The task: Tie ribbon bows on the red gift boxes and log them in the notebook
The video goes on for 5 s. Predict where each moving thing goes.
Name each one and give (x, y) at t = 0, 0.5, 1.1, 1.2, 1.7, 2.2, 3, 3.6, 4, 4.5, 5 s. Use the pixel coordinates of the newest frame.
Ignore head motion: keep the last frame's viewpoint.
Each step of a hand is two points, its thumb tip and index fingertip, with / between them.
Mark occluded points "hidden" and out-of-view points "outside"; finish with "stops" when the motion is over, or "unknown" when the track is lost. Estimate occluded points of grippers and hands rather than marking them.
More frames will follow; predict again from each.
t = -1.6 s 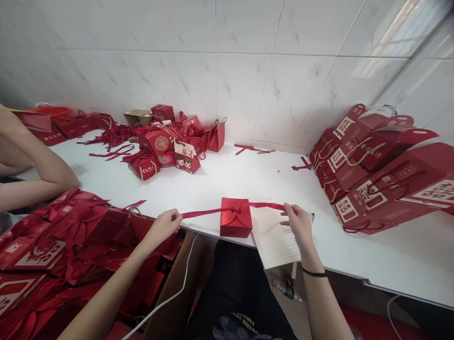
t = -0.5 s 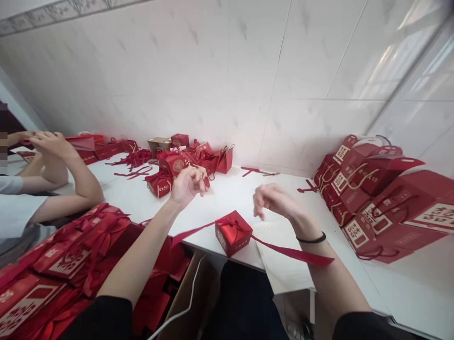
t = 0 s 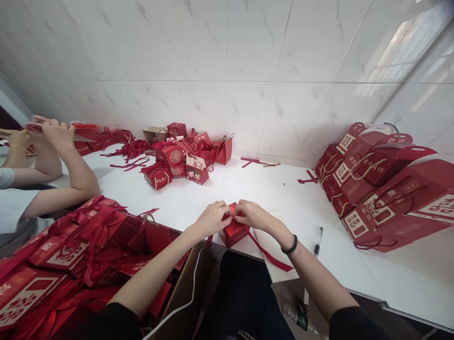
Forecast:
small red gift box with ribbon: (234, 228) (234, 227) (234, 227) (234, 227) (233, 227) (230, 225) (226, 226) (226, 227) (225, 226) stops
left hand: (229, 217)/(230, 219) (229, 218)/(230, 219) (228, 215)/(229, 217) (228, 214)/(228, 217) (227, 214)/(228, 214) (204, 200)/(208, 195) (181, 195)/(188, 200) (178, 196)/(185, 201) (186, 194)/(186, 188) (201, 178)/(204, 181) (222, 172)/(222, 175)
right hand: (238, 217)/(237, 221) (238, 216)/(238, 218) (237, 217)/(238, 218) (237, 215)/(239, 216) (238, 217)/(237, 219) (237, 219)/(238, 220) (244, 202)/(244, 206) (269, 191)/(268, 189) (265, 182)/(265, 179) (224, 180)/(227, 161) (227, 178)/(229, 177)

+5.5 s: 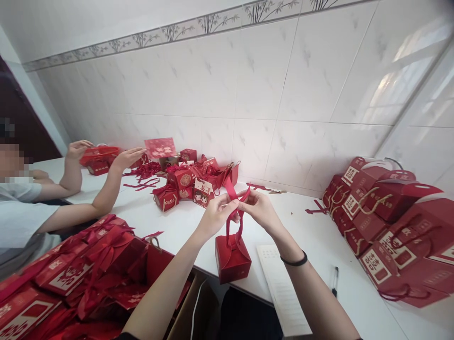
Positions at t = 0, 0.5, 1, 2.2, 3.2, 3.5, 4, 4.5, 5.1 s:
left hand: (239, 201)/(238, 207) (232, 193)/(232, 199) (237, 199)/(235, 210) (229, 204)/(235, 204) (223, 209)/(225, 212) (206, 221)/(208, 222) (196, 229)/(198, 231) (208, 238)/(206, 228) (227, 251)/(220, 260)
right hand: (234, 202)/(236, 199) (239, 206)/(237, 209) (233, 221)/(237, 213) (240, 199)/(246, 186) (270, 207)/(272, 221) (299, 235)/(300, 249) (314, 264)/(317, 276) (305, 268)/(313, 266) (247, 251)/(255, 256)

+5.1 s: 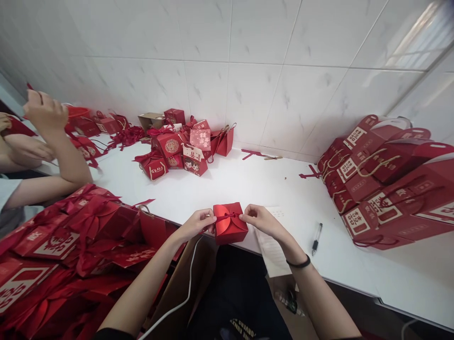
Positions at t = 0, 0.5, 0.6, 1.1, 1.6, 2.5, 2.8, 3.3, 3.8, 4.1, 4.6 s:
left hand: (219, 216)/(211, 224) (216, 217)/(208, 228) (216, 218)/(208, 228) (214, 219)/(207, 229) (215, 218)/(210, 225) (215, 217)/(219, 217) (218, 214)/(222, 217) (211, 216)/(222, 219) (226, 208)/(226, 212) (226, 202)/(227, 204) (212, 213)/(219, 218)
right hand: (238, 215)/(246, 219) (240, 216)/(249, 221) (241, 216)/(250, 221) (243, 215)/(251, 221) (244, 218)/(249, 226) (228, 211)/(222, 213) (228, 211)/(224, 211) (227, 212)/(227, 209) (227, 213)/(227, 207) (228, 214)/(228, 202) (226, 214)/(227, 209)

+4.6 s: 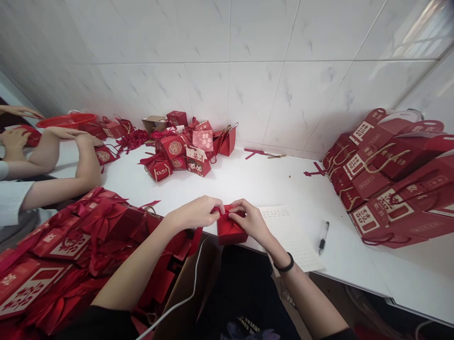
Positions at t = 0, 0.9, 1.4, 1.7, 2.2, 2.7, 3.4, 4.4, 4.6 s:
left hand: (216, 213)/(223, 218) (229, 203)/(230, 206) (227, 207)/(229, 208) (225, 213)/(226, 215) (230, 214)/(230, 218) (228, 213)/(234, 220) (226, 210)/(232, 218) (224, 217)/(224, 220) (225, 220)/(225, 222)
right hand: (230, 214)/(231, 209) (232, 214)/(233, 206) (231, 212)/(236, 208) (233, 212)/(236, 209) (235, 211)/(236, 209) (236, 211)/(233, 213) (236, 216)/(232, 217) (238, 213)/(246, 228) (236, 211)/(243, 227)

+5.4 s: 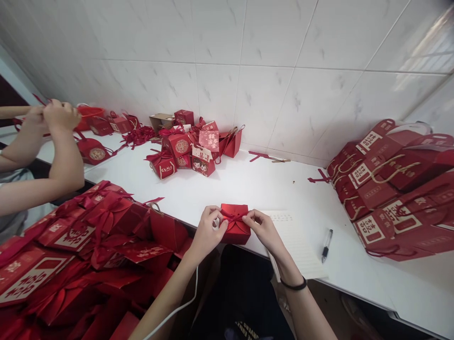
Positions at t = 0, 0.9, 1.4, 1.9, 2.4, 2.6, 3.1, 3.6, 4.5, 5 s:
left hand: (225, 221)/(223, 225) (226, 215)/(220, 205) (227, 217)/(222, 224) (225, 216)/(219, 225) (223, 214)/(218, 223) (222, 214)/(220, 217) (219, 210)/(226, 203) (220, 202)/(222, 205) (228, 202)/(225, 202) (222, 217)/(213, 227)
right hand: (243, 215)/(246, 224) (242, 217)/(245, 223) (243, 217)/(245, 224) (245, 214)/(248, 222) (247, 215)/(252, 224) (250, 211)/(249, 216) (246, 196)/(244, 197) (240, 195)/(235, 195) (233, 194)/(230, 204) (250, 208)/(254, 225)

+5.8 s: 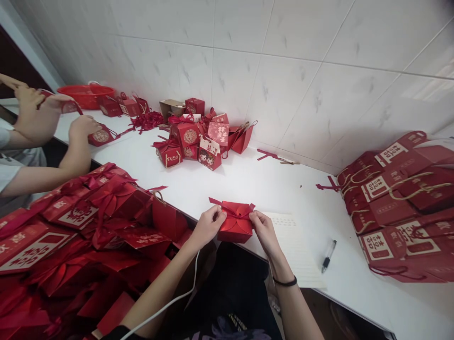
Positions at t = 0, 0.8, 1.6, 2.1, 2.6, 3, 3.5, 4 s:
small red gift box with ribbon: (235, 222) (209, 198) (159, 259) (270, 230) (260, 222) stops
black pen: (328, 256) (328, 256) (303, 225) (288, 207) (280, 210) stops
left hand: (225, 212)/(217, 221) (193, 194)/(204, 196) (106, 267)/(160, 254) (226, 196)/(260, 214) (262, 221)/(223, 181) (252, 218)/(228, 186) (254, 217)/(231, 187) (250, 219)/(230, 184)

